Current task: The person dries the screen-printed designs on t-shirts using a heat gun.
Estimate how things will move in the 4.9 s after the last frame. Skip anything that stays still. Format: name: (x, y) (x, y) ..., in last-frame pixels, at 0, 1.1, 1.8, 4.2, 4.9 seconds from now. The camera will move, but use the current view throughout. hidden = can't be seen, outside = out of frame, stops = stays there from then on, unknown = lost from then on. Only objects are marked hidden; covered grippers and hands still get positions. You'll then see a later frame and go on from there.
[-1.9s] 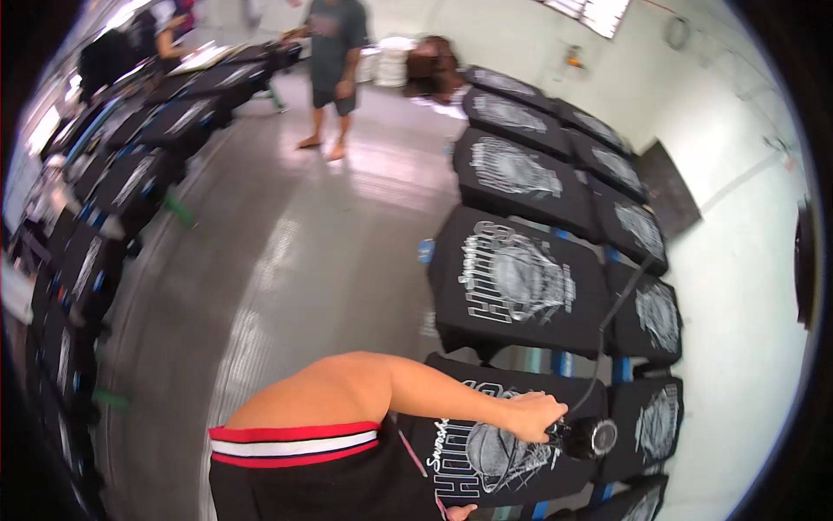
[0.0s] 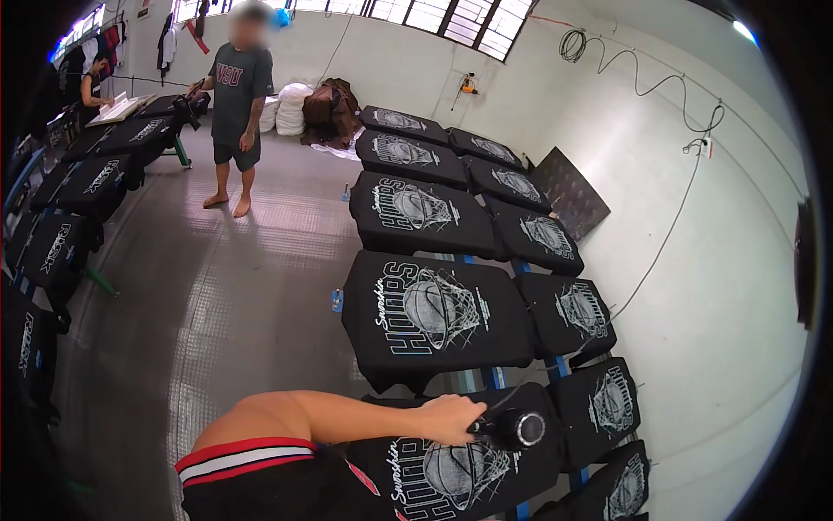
black heat gun: hidden hidden (548, 438) hidden (550, 416)

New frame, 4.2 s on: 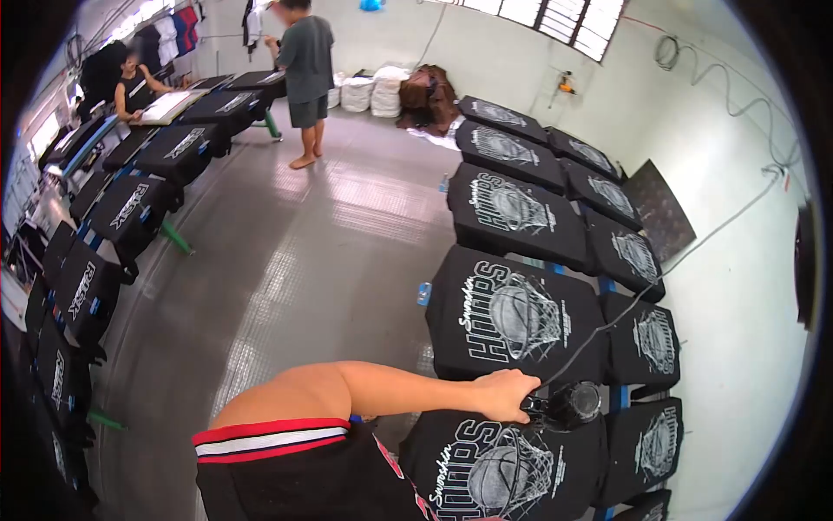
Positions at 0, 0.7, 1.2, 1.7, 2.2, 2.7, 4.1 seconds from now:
black heat gun: hidden (605, 452) (602, 419) (624, 454) (605, 430) (546, 421) outside

